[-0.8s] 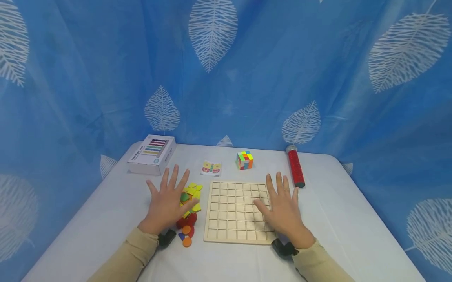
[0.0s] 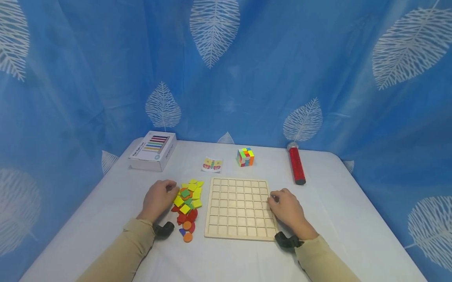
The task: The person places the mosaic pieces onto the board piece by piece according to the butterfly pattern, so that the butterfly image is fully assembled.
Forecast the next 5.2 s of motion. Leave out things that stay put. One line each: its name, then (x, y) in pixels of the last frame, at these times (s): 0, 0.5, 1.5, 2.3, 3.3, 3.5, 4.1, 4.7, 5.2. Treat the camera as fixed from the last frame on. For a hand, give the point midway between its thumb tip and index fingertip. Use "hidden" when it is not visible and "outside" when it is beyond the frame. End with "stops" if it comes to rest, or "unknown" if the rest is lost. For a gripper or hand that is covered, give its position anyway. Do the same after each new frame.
yellow mosaic tile: hidden hidden hidden (194, 188) (217, 187) stops
left hand: (177, 187) (179, 184) (184, 187) (195, 183) (216, 186) (217, 187) (216, 189) (196, 184) (198, 190)

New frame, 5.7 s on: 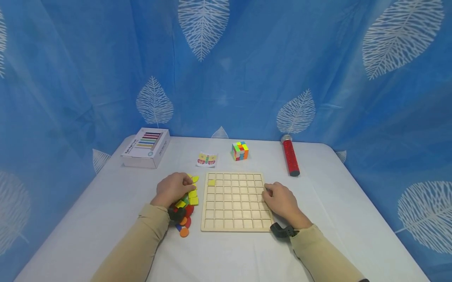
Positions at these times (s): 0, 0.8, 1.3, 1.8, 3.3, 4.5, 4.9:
yellow mosaic tile: hidden (196, 183) (212, 180) (220, 182) stops
yellow mosaic tile: hidden hidden hidden hidden (196, 179) (194, 177) (207, 178)
left hand: (194, 188) (196, 181) (212, 178) (221, 180) (192, 175) (196, 177) (207, 174)

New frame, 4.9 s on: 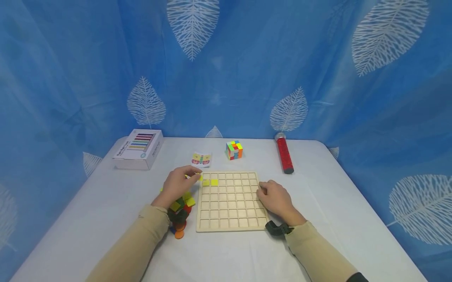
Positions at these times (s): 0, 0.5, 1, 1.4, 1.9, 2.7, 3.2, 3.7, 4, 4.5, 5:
yellow mosaic tile: (201, 178) (217, 181) (223, 183) stops
orange round mosaic piece: hidden hidden hidden hidden hidden hidden (178, 191) (180, 191) (180, 190) (179, 187) (198, 186)
left hand: (201, 174) (218, 178) (223, 180) (222, 181) (213, 173) (179, 189) (173, 187) (176, 191) (176, 189) (180, 184) (200, 184)

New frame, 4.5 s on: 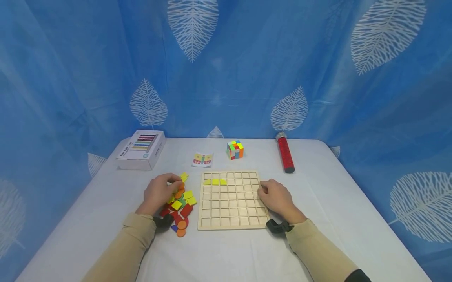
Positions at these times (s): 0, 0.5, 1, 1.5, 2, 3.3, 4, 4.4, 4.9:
orange round mosaic piece: (181, 186) (199, 185) (223, 181) (231, 181) stops
left hand: (182, 184) (201, 183) (224, 179) (233, 178) (234, 181) (185, 174) stops

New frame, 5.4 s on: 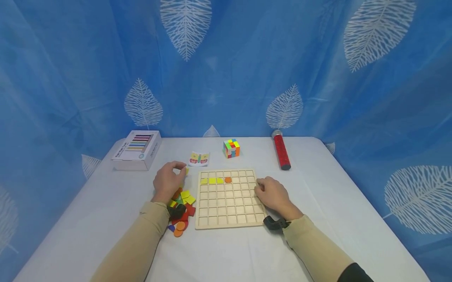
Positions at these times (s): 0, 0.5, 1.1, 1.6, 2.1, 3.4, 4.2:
yellow mosaic tile: (186, 171) hidden hidden (201, 173) (235, 178) hidden (235, 180)
left hand: (186, 168) (191, 174) (190, 180) (202, 172) (235, 177) (238, 179) (173, 179)

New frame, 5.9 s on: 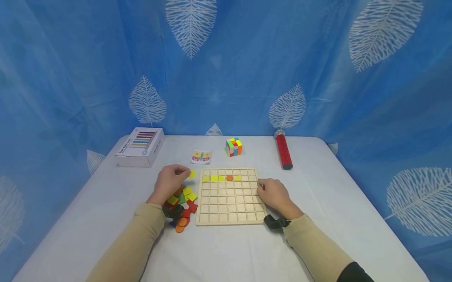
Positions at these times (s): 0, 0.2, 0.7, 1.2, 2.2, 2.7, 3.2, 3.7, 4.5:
yellow mosaic tile: (191, 174) (201, 171) (231, 172) (246, 175) stops
yellow mosaic tile: (180, 177) (180, 177) (180, 177) (180, 177) (180, 177) (180, 177) (178, 176) (180, 175) (195, 173)
left hand: (191, 172) (200, 171) (230, 171) (245, 174) (227, 167) (178, 171) (180, 178) (181, 177) (195, 171)

